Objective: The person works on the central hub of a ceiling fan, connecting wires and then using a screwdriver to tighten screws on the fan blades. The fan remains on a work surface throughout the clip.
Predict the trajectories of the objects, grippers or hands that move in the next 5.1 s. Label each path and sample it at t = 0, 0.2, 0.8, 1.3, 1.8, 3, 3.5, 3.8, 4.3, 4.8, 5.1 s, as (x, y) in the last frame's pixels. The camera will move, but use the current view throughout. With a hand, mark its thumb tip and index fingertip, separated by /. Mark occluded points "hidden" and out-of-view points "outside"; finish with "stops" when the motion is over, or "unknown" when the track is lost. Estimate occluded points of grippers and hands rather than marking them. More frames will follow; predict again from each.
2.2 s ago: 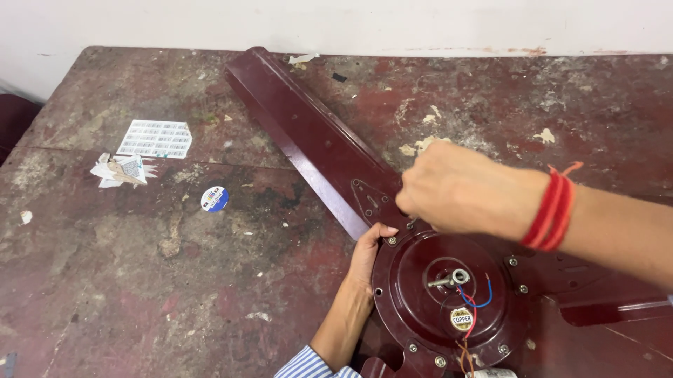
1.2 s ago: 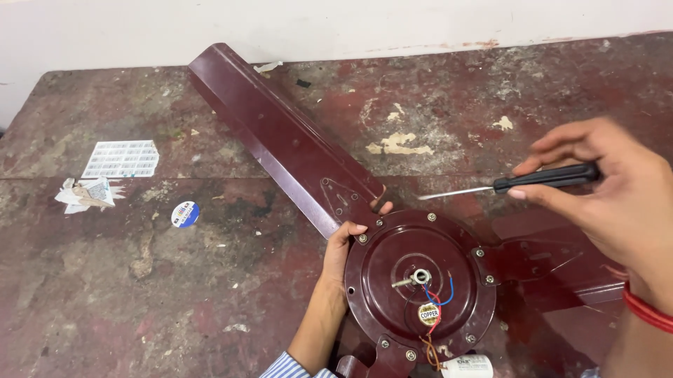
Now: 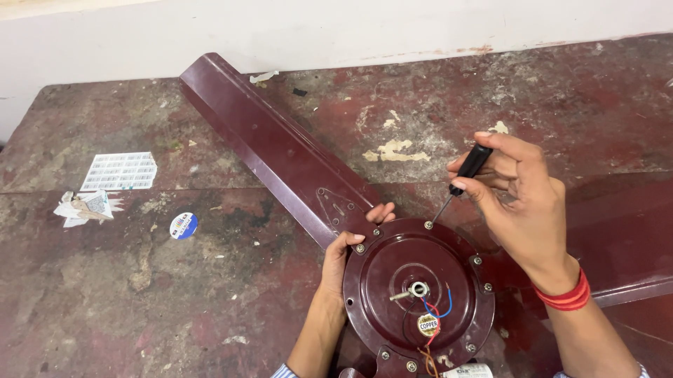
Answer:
black-handled screwdriver: (460, 185) (461, 184) (444, 198) (437, 202) (448, 200) (452, 198) (456, 199) (451, 201) stops
left hand: (358, 236)/(384, 205) (366, 238)/(388, 218) (365, 230)/(377, 224) (365, 228)/(377, 224) (359, 233)/(392, 209) (358, 229)/(385, 209) stops
right hand: (461, 177)/(486, 137) (462, 177)/(487, 134) (451, 199)/(459, 167) (447, 206)/(447, 180) (454, 200)/(462, 177) (465, 193)/(458, 167) (460, 193)/(463, 162) (457, 196)/(458, 171) (459, 196)/(456, 171) (449, 200)/(452, 171) (459, 198)/(458, 172)

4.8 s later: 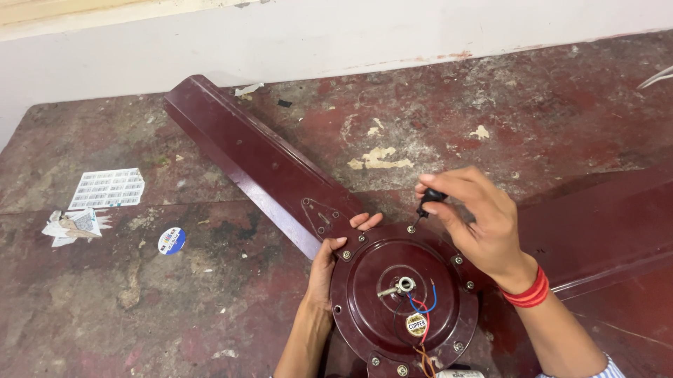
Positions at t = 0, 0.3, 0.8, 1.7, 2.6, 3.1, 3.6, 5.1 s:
right hand: (425, 206)/(426, 178) (434, 204)/(430, 179) (439, 200)/(432, 175) (429, 205)/(422, 169) (427, 202)/(423, 162) (428, 206)/(429, 161) (436, 204)/(430, 161) (434, 205)/(426, 168)

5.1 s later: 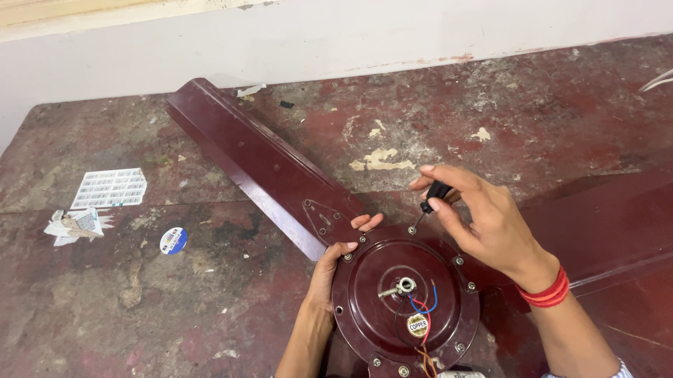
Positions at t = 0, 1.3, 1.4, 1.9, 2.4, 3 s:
black-handled screwdriver: (430, 203) (430, 203) (431, 202) (428, 202) (431, 199) (442, 190)
right hand: (433, 202)/(425, 165) (438, 207)/(427, 164) (435, 207)/(432, 168) (432, 196)/(431, 164) (432, 194)/(435, 159) (457, 187)/(454, 151)

